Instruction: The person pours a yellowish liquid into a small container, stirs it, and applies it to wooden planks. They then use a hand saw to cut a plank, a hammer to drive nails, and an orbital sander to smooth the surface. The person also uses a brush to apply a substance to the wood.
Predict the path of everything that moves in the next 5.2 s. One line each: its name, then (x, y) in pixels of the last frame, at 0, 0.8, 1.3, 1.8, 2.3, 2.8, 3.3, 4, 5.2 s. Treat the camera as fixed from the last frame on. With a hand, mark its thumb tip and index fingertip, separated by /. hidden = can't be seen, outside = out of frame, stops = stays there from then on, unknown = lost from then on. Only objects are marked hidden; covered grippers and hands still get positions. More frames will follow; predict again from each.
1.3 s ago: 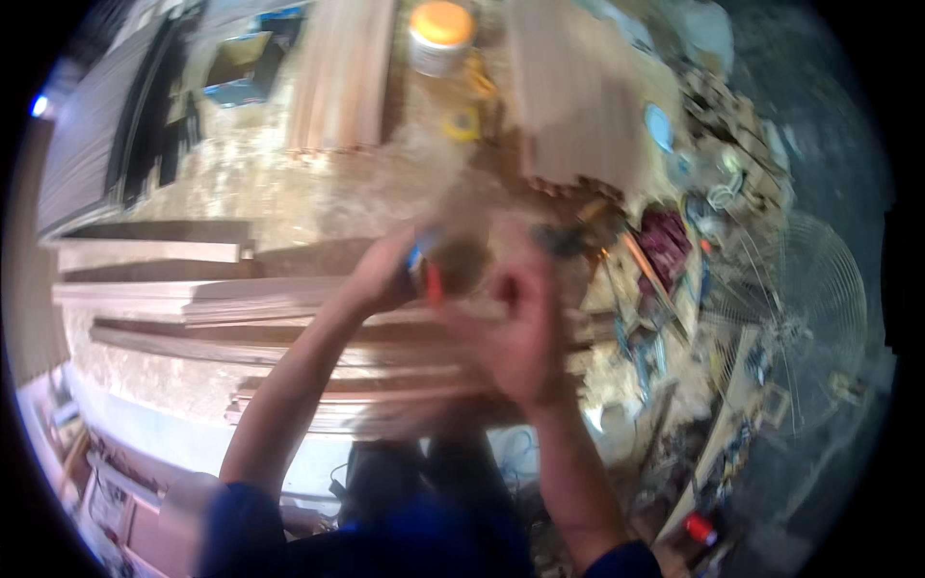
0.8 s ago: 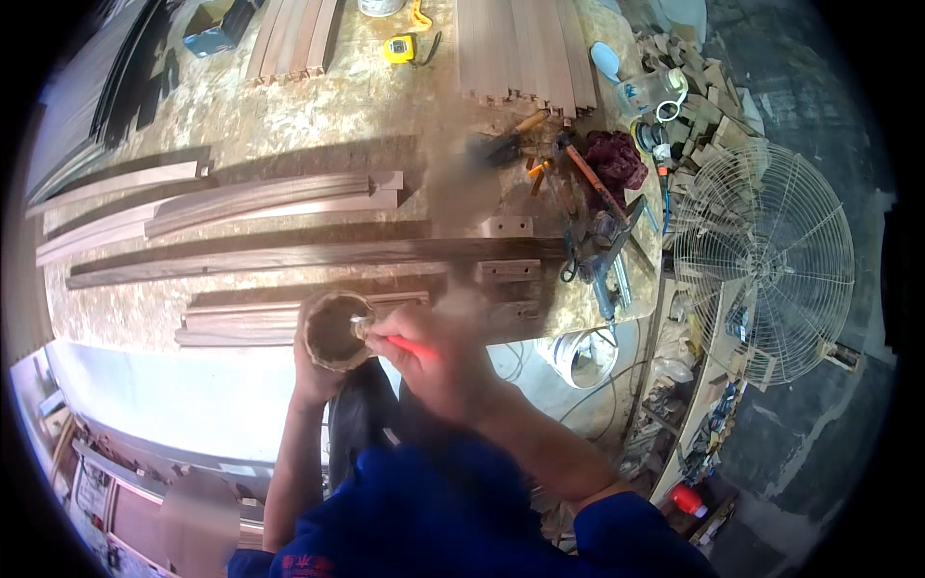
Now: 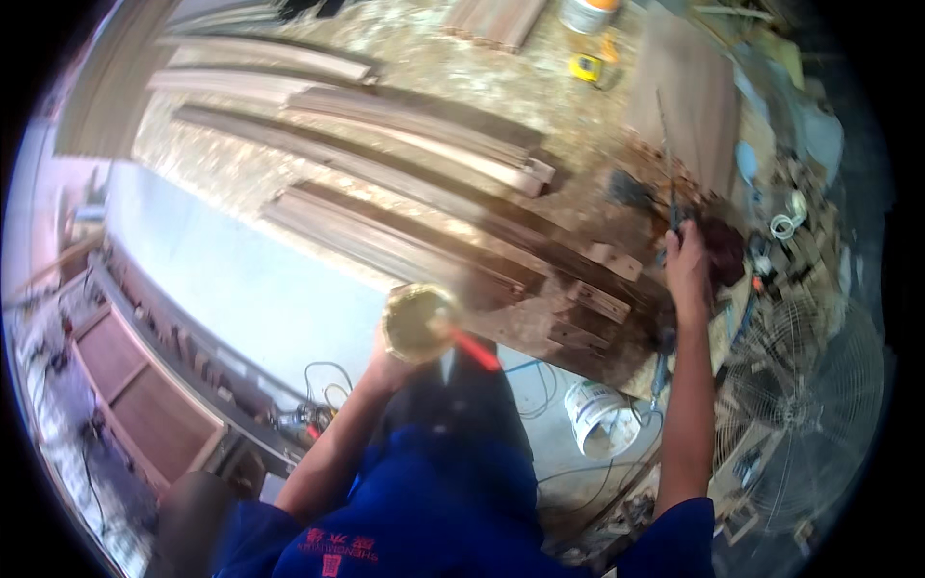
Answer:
small blue glue cup: (419, 322) (312, 272) (258, 239) (253, 228) (262, 219) (261, 217) (249, 262) (257, 268) (256, 259)
red-handled glue brush: (462, 341) (293, 249) (218, 199) (206, 206) (296, 166) (319, 165) (333, 150) (336, 140) (349, 121)
left hand: (448, 347)/(432, 301) (333, 284)/(304, 253) (265, 269)/(265, 222) (264, 254)/(259, 211) (277, 240)/(267, 205) (278, 237)/(268, 207) (268, 273)/(261, 251) (272, 283)/(267, 257) (271, 277)/(270, 247)
right hand: (664, 242)/(672, 241) (297, 255)/(293, 247) (222, 195)/(215, 191) (212, 210)/(202, 199) (298, 141)/(310, 146) (328, 133)/(332, 141) (332, 149)/(337, 148) (331, 135)/(342, 139) (348, 112)/(358, 119)

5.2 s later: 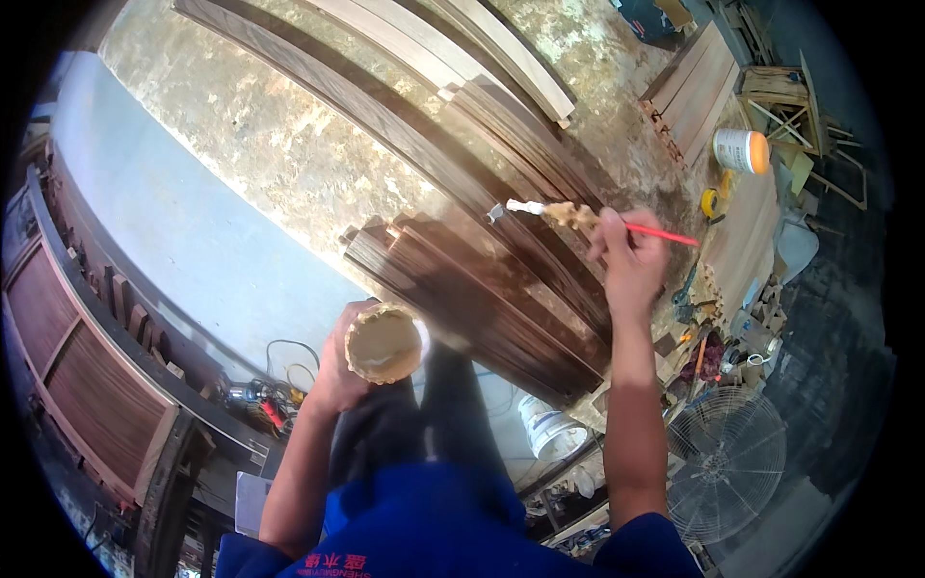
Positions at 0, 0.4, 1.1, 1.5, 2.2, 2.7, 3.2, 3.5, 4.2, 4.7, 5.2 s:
small blue glue cup: (383, 344) (604, 320) (682, 238) (665, 234) (675, 233) stops
red-handled glue brush: (600, 221) (691, 403) (743, 292) (728, 276) (724, 270) (723, 280) (724, 291) (748, 335) (783, 351) (732, 297) (721, 284)
short wooden plank: (491, 296) (491, 296) (491, 296) (491, 296) (526, 323) (554, 335) (559, 361) (592, 405) (300, 485) (495, 336) (484, 299)
left hand: (395, 363)/(385, 310) (571, 338)/(595, 271) (663, 256)/(675, 221) (640, 243)/(648, 205) (433, 237)/(392, 214) (468, 274)/(451, 266) (491, 331)/(473, 290) (441, 318)/(473, 272) (277, 387)/(302, 309) (435, 284)/(418, 282) (456, 276)/(448, 274)
right hand: (610, 215)/(612, 228) (678, 387)/(687, 384) (749, 297)/(746, 292) (739, 280)/(734, 278) (742, 280)/(739, 274) (733, 285)/(731, 280) (735, 296)/(732, 291) (770, 345)/(767, 339) (809, 369)/(806, 364) (745, 305)/(739, 305) (725, 284)/(721, 283)

